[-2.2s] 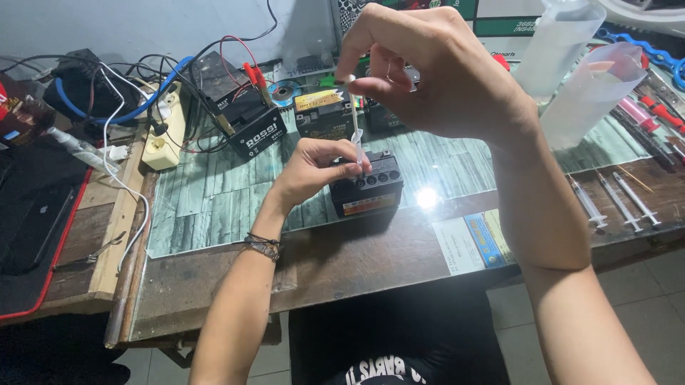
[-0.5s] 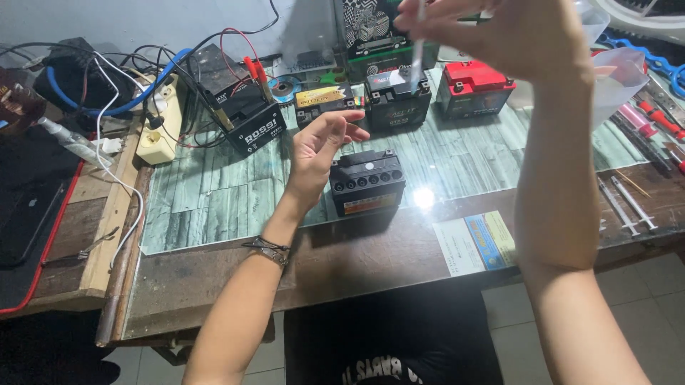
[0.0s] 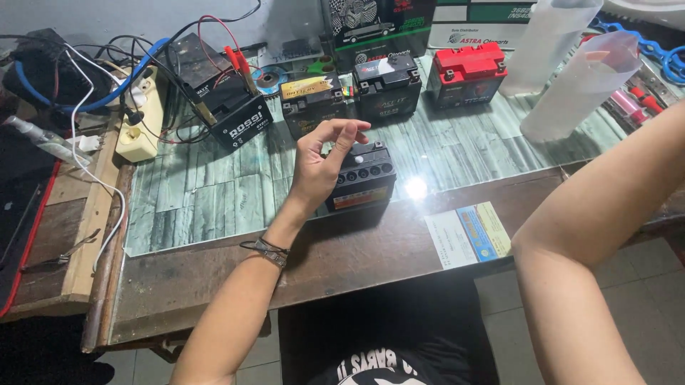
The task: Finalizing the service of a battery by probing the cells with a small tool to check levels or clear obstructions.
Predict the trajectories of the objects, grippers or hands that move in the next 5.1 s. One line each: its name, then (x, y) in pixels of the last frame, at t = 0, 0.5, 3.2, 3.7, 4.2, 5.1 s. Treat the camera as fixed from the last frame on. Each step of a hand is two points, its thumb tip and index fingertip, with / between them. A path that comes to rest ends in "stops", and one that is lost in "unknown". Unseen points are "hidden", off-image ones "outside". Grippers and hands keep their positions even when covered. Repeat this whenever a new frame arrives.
small clear plastic syringe: (554, 24) (668, 16) hidden hidden (456, 69) (400, 136)

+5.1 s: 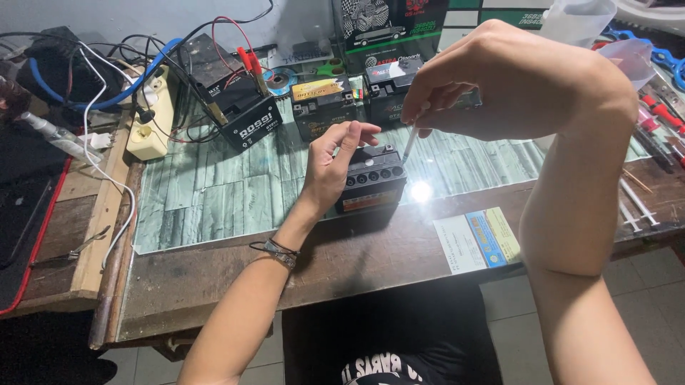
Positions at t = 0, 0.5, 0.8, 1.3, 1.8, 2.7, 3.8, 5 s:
small clear plastic syringe: (414, 135) (407, 136) (406, 134) (402, 142) stops
left hand: (357, 128)/(379, 133) (358, 128)/(380, 133) (375, 140)/(382, 143) (397, 158)/(399, 150) (404, 163)/(401, 156) (403, 164)/(395, 162) stops
right hand: (428, 117)/(412, 126) (419, 117)/(405, 126) (417, 122)/(403, 131) (413, 132)/(412, 137) (413, 126)/(413, 140) (417, 129)/(414, 140) (419, 115)/(412, 122) (413, 121)/(404, 106)

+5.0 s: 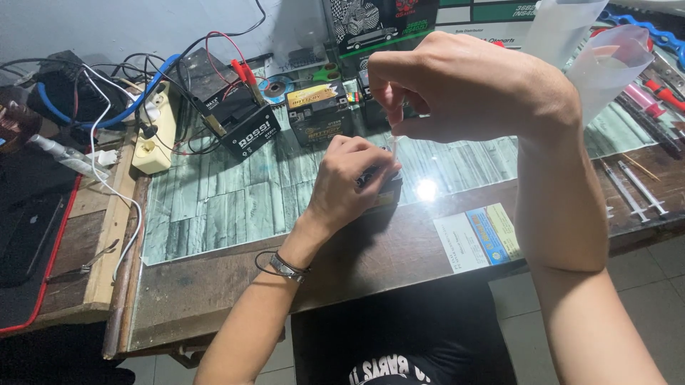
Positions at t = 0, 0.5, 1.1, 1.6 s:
right hand: (401, 122)/(391, 108) (404, 110)/(395, 97) (397, 99)/(398, 84) (397, 101)/(396, 76)

